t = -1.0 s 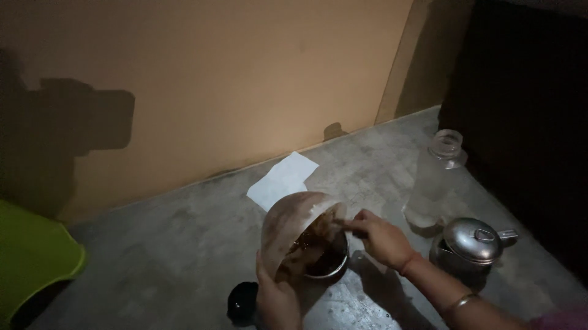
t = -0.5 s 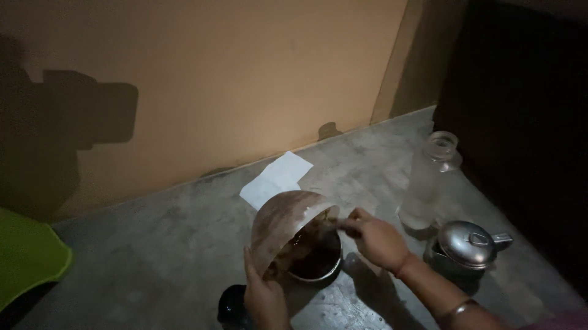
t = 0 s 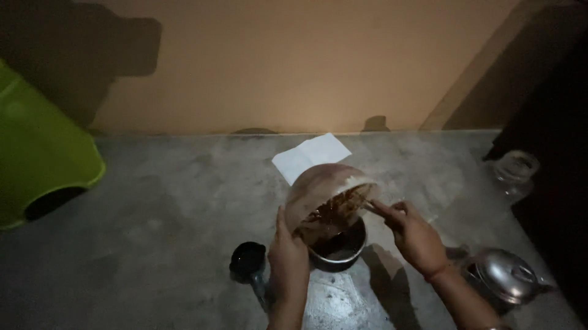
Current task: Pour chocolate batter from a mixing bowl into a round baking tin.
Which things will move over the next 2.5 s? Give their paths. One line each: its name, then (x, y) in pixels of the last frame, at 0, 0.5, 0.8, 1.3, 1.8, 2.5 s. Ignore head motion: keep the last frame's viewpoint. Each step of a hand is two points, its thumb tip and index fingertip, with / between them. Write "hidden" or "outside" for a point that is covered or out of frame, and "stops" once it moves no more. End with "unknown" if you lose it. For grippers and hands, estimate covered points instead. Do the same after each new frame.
batter-coated spoon: (367, 205) (349, 223) (363, 212) (366, 212) (347, 223) (358, 221)
right hand: (390, 226)/(374, 204) (369, 238)/(356, 224) (380, 231)/(368, 219) (382, 226)/(370, 214) (362, 239)/(354, 229) (375, 236)/(364, 224)

